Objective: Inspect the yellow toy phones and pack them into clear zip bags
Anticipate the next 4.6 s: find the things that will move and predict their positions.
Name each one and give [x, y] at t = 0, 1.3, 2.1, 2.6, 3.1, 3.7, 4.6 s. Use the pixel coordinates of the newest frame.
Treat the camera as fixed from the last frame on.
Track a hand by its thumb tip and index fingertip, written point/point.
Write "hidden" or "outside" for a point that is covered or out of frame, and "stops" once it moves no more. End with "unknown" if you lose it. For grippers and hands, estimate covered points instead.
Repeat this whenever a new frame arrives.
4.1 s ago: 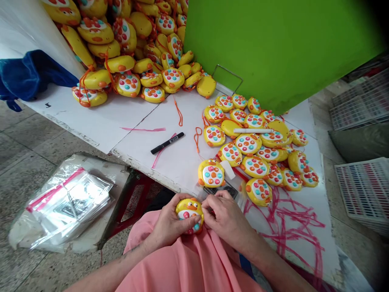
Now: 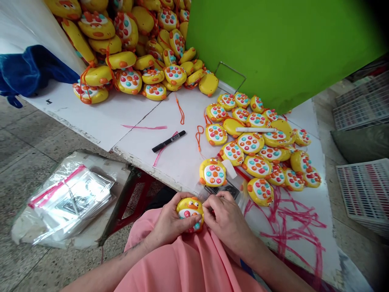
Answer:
yellow duck toy phone: [191, 213] [190, 213] [190, 213] [188, 214] [193, 215] [200, 216] [202, 213]
left hand: [200, 217]/[193, 200] [199, 217]/[193, 200] [200, 217]/[193, 200] [196, 223]/[190, 200] [202, 248]/[196, 221] [210, 226]/[199, 201] [210, 222]/[201, 196]
right hand: [208, 204]/[206, 211] [208, 205]/[207, 213] [207, 203]/[205, 210] [206, 186]/[201, 190] [176, 208]/[166, 192] [214, 216]/[208, 201] [224, 222]/[221, 232]

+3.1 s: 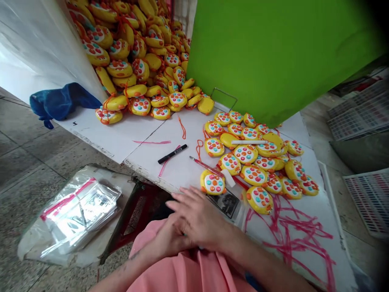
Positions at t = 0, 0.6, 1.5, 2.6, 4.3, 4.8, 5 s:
yellow duck toy phone: [196, 221] [202, 222] [204, 218] [199, 215] hidden hidden hidden
white marker pen: [249, 142] [249, 142] [249, 142] [249, 142] [276, 125] hidden hidden
left hand: [205, 249]/[198, 226] [212, 230]/[202, 208] [212, 226]/[203, 204] [211, 227]/[205, 207] unknown
right hand: [181, 211]/[172, 197] [215, 220]/[209, 207] [224, 225]/[222, 235] [210, 231]/[205, 207] [276, 130]/[278, 125] [297, 141]/[302, 144] [293, 145]/[308, 148]

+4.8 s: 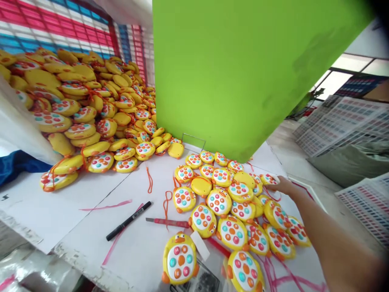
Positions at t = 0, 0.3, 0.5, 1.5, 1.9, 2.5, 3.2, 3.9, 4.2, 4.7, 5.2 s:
yellow duck toy phone: [270, 180] [270, 183] [255, 190] [135, 238] stops
right hand: [269, 177]/[275, 180] [267, 182]/[282, 185] unknown

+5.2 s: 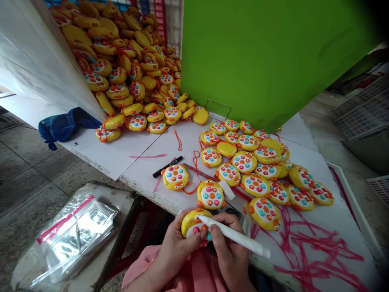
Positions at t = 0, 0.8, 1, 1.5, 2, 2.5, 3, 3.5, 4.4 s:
yellow duck toy phone: [197, 226] [197, 226] [197, 226] [197, 226] [197, 225] [197, 225] [197, 225] [197, 226] [267, 129]
white marker pen: [235, 236] [232, 237] [232, 235] [234, 237] [234, 237] [233, 238] [233, 238] [237, 236] [309, 183]
left hand: [206, 233]/[200, 212] [206, 232]/[201, 212] [205, 232]/[200, 212] [205, 231]/[200, 212] [205, 231]/[200, 212] [205, 232]/[200, 212] [205, 232]/[200, 213] [202, 232]/[199, 210] [199, 214]/[193, 194]
right hand: [213, 227]/[214, 223] [211, 229]/[212, 225] [212, 227]/[213, 222] [214, 228]/[215, 221] [213, 229]/[214, 223] [212, 229]/[213, 225] [213, 228]/[213, 223] [222, 220]/[223, 206] [299, 176]/[296, 164]

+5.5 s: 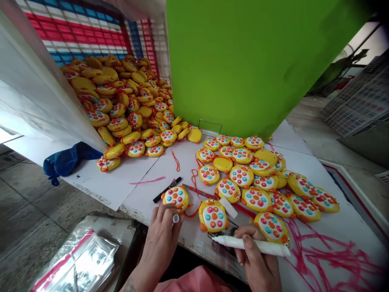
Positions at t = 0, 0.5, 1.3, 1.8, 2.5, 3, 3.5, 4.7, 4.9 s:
yellow duck toy phone: [176, 200] [178, 212] [178, 228] [178, 228] [180, 230] stops
white marker pen: [251, 245] [237, 235] [234, 241] [237, 251] [227, 240] [147, 176] [145, 180] stops
white marker cap: [176, 218] [171, 222] [176, 249] [178, 254] [204, 244] hidden hidden hidden hidden
black marker pen: [167, 189] [167, 189] [167, 189] [167, 189] [167, 189] [167, 189] [173, 184] [277, 237] [237, 237]
left hand: [181, 218]/[180, 219] [172, 219]/[173, 220] [187, 247]/[177, 241] [183, 246]/[180, 252] [189, 240]/[195, 241] [143, 187]/[138, 185] [170, 192]/[170, 188] [183, 240]/[181, 212] [183, 243]/[183, 209]
right hand: [244, 235]/[237, 241] [232, 226]/[226, 232] [228, 232]/[223, 237] [231, 244]/[224, 249] [217, 232]/[211, 241] [205, 245]/[200, 248] [211, 243]/[206, 233] [315, 250]/[268, 230] [230, 233]/[223, 222]

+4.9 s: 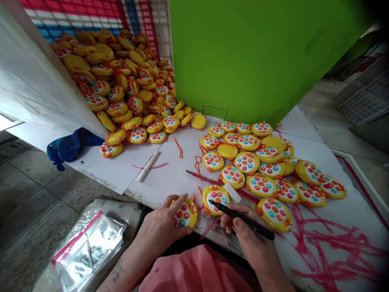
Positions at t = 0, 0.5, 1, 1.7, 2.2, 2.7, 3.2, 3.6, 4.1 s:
yellow duck toy phone: [184, 214] [188, 222] [189, 224] [189, 224] [189, 224] [190, 224] [189, 223] [186, 216] [175, 199]
black marker pen: [242, 220] [231, 229] [228, 237] [224, 236] [224, 237] [224, 236] [234, 238] [239, 238] [250, 224]
left hand: [187, 224]/[186, 194] [195, 230]/[180, 205] [195, 230]/[180, 206] [193, 229]/[180, 206] [193, 229]/[179, 206] [193, 230]/[180, 206] [195, 228]/[181, 205] [191, 222]/[177, 199] [215, 214]/[211, 192]
right hand: [235, 216]/[228, 205] [216, 224]/[215, 218] [210, 229]/[210, 223] [208, 229]/[208, 223] [207, 229]/[207, 221] [207, 229]/[207, 221] [216, 226]/[215, 220] [221, 222]/[218, 215] [237, 212]/[237, 201]

